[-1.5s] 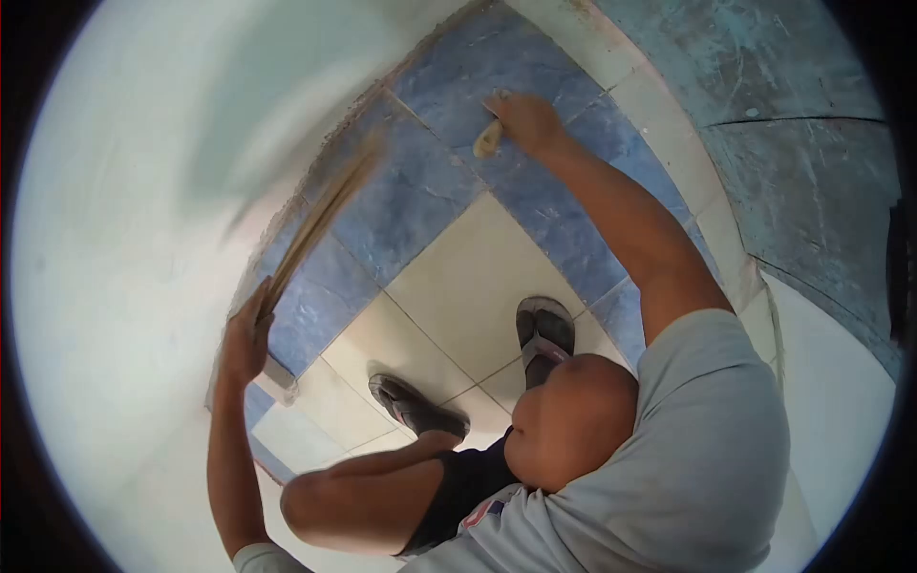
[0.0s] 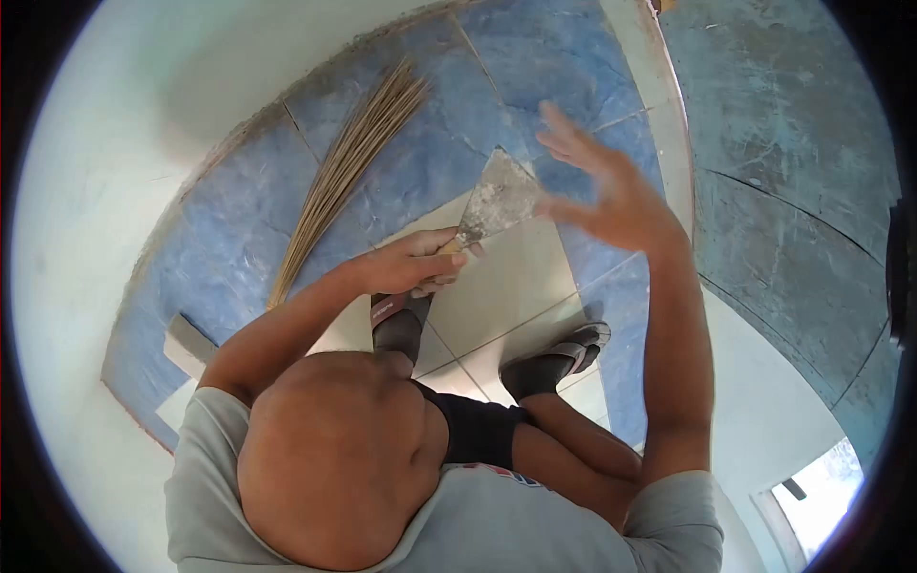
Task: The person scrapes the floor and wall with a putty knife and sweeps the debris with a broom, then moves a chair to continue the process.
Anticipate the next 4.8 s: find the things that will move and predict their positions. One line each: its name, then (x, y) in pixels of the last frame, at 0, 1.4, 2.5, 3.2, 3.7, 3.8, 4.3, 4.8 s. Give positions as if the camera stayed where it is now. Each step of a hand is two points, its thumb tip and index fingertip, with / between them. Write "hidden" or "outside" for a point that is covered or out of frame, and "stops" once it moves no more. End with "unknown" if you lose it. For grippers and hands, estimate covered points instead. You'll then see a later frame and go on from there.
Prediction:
putty knife with wooden handle: (480, 222) (466, 147) (500, 115) (506, 142) (471, 164) (452, 172) (425, 189) (473, 170)
left hand: (465, 256)/(480, 258) (458, 166)/(473, 150) (478, 130)/(497, 113) (492, 155)/(483, 142) (470, 184)/(482, 172) (466, 204)/(478, 163) (437, 206)/(421, 179) (477, 182)/(467, 150)
right hand: (544, 207)/(548, 113) (580, 245)/(601, 229) stops

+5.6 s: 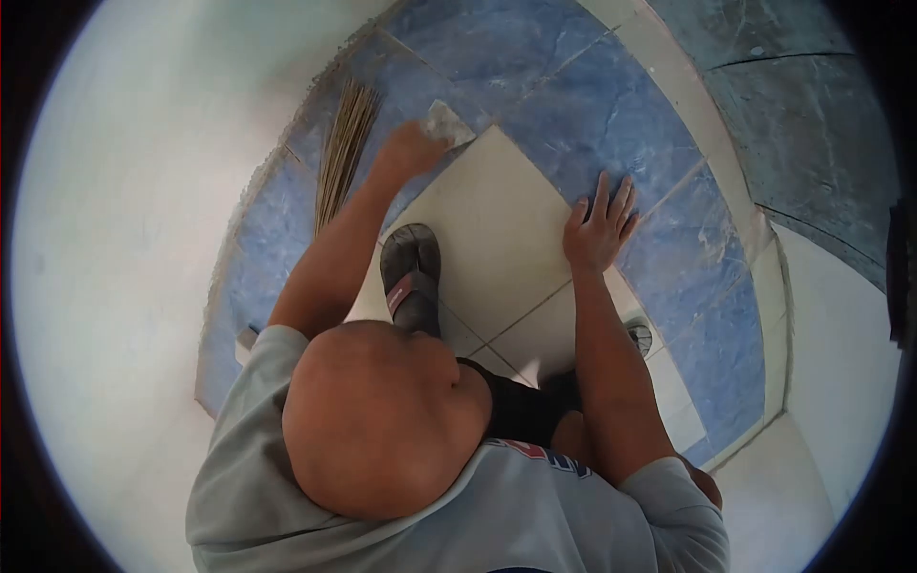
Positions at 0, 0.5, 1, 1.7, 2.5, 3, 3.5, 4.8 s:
putty knife with wooden handle: (438, 130) (469, 112) (368, 220) (339, 239) (546, 273) (544, 238) (516, 206) (594, 136)
left hand: (444, 137)/(414, 128) (478, 123)/(451, 122) (381, 223)/(360, 216) (347, 244)/(336, 244) (494, 305)/(502, 308) (445, 223)/(456, 238) (400, 154)/(416, 156) (440, 85)/(437, 69)

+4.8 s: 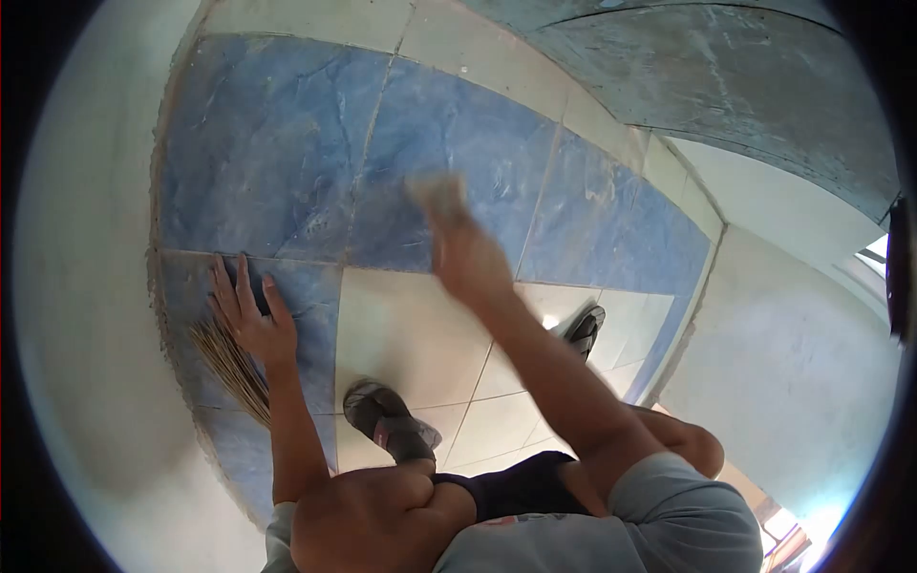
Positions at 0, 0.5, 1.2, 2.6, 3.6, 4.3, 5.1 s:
putty knife with wooden handle: (443, 209) (470, 99) (514, 60) (416, 227) (513, 233) (511, 365) (555, 316)
right hand: (442, 232)/(428, 189) (469, 107)/(459, 99) (503, 56)/(501, 59) (408, 241)/(391, 208) (509, 245)/(504, 217) (504, 383)/(499, 356) (547, 325)/(545, 304)

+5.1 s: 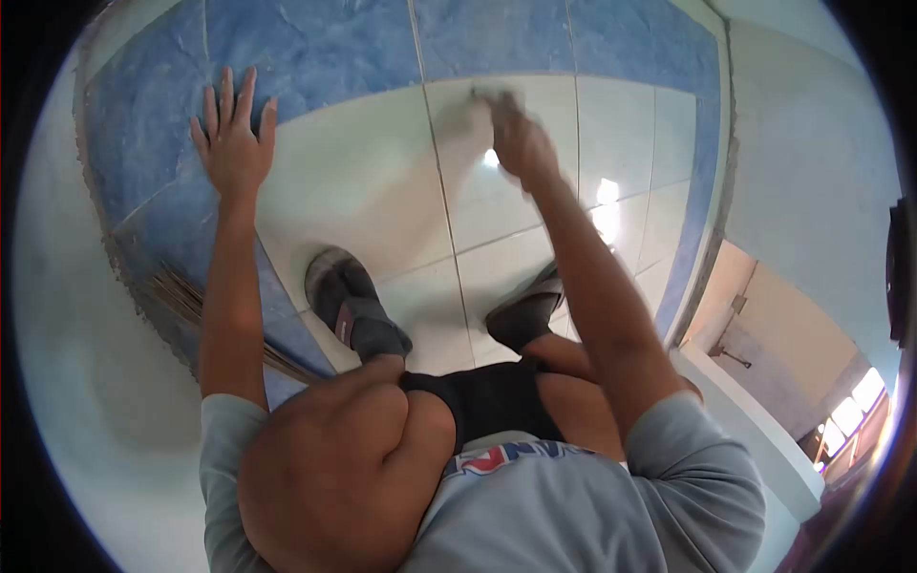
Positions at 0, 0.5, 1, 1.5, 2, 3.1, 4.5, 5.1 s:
putty knife with wooden handle: (503, 115) (447, 247) (448, 141) (475, 271) (507, 251) (580, 185) (765, 156) (632, 151)
left hand: (271, 102)/(254, 69) (271, 102)/(256, 68) (271, 102)/(255, 69) (271, 103)/(253, 70) (267, 102)/(250, 71) (266, 102)/(249, 71) (793, 123)/(773, 100) (635, 158)/(616, 137)
right hand: (497, 128)/(485, 105) (438, 272)/(425, 237) (448, 156)/(447, 123) (484, 286)/(480, 277) (513, 288)/(510, 240) (578, 201)/(578, 198) (765, 186)/(779, 155) (636, 181)/(640, 136)

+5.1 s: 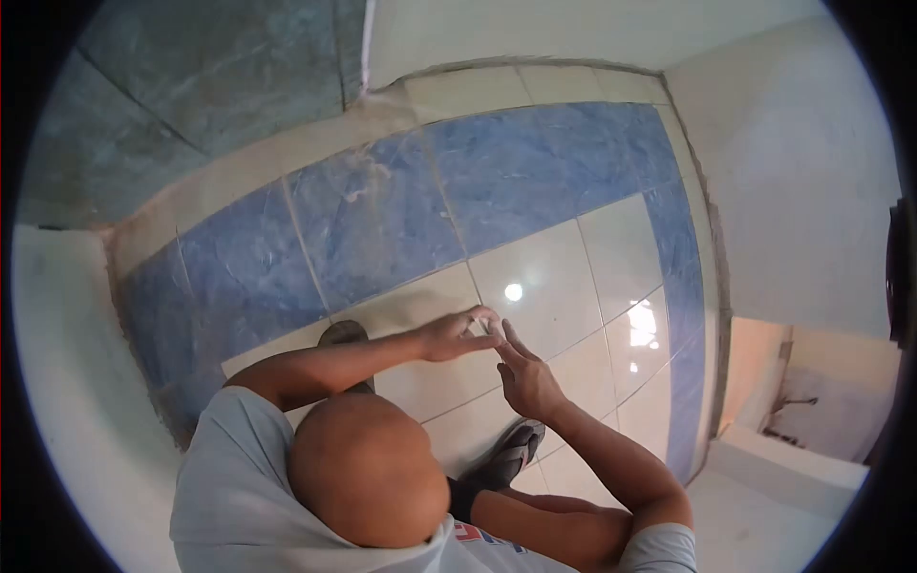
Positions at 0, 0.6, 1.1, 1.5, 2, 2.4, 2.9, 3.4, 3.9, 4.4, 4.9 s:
putty knife with wooden handle: (496, 335) (400, 216) (395, 244) (389, 262) (378, 277) (337, 208) (356, 214) (441, 268) (450, 272) (416, 222) (499, 212)
left hand: (496, 344)/(493, 318) (227, 273)/(220, 265) (223, 368)/(204, 363) stops
right hand: (500, 366)/(494, 322) (409, 228)/(389, 209) (400, 255)/(382, 241) (404, 284)/(373, 259) (390, 301)/(363, 272) (340, 217)/(328, 209) (346, 209)/(349, 208) (450, 290)/(424, 258) (459, 290)/(434, 266) (424, 232)/(408, 227) (519, 219)/(477, 209)

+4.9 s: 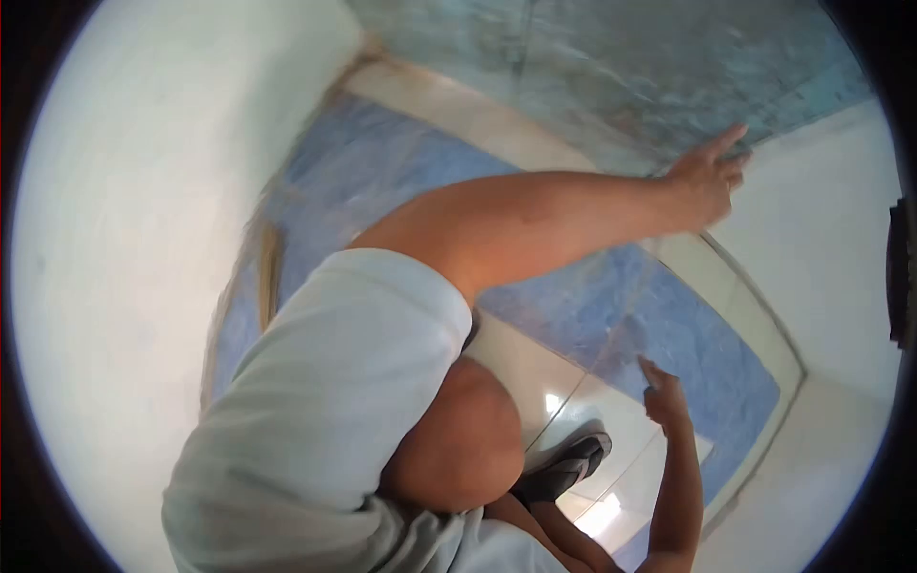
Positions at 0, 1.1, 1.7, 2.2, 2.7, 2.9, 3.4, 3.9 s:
stick broom: (268, 279) (268, 279) (306, 339) (337, 506) (300, 496) (290, 536) (355, 372) (240, 469)
putty knife with wooden handle: (648, 372) (354, 464) (239, 457) (249, 549) outside outside (326, 560) (334, 558)
gray rectangular block: hidden (241, 483) (254, 467) (245, 533) (302, 570) (330, 572) (306, 549) (313, 548)
left hand: (696, 205)/(700, 197) (342, 453)/(356, 448) (246, 448)/(239, 458) (232, 531)/(242, 536) (303, 571)/outside outside (317, 546)/(328, 552) (321, 546)/(332, 551)
right hand: (653, 391)/(638, 356) (329, 443)/(316, 423) (308, 414)/(302, 391) (378, 485)/(366, 485) (351, 506)/(333, 497) (320, 516)/(315, 518) (331, 417)/(337, 416) (262, 472)/(264, 474)

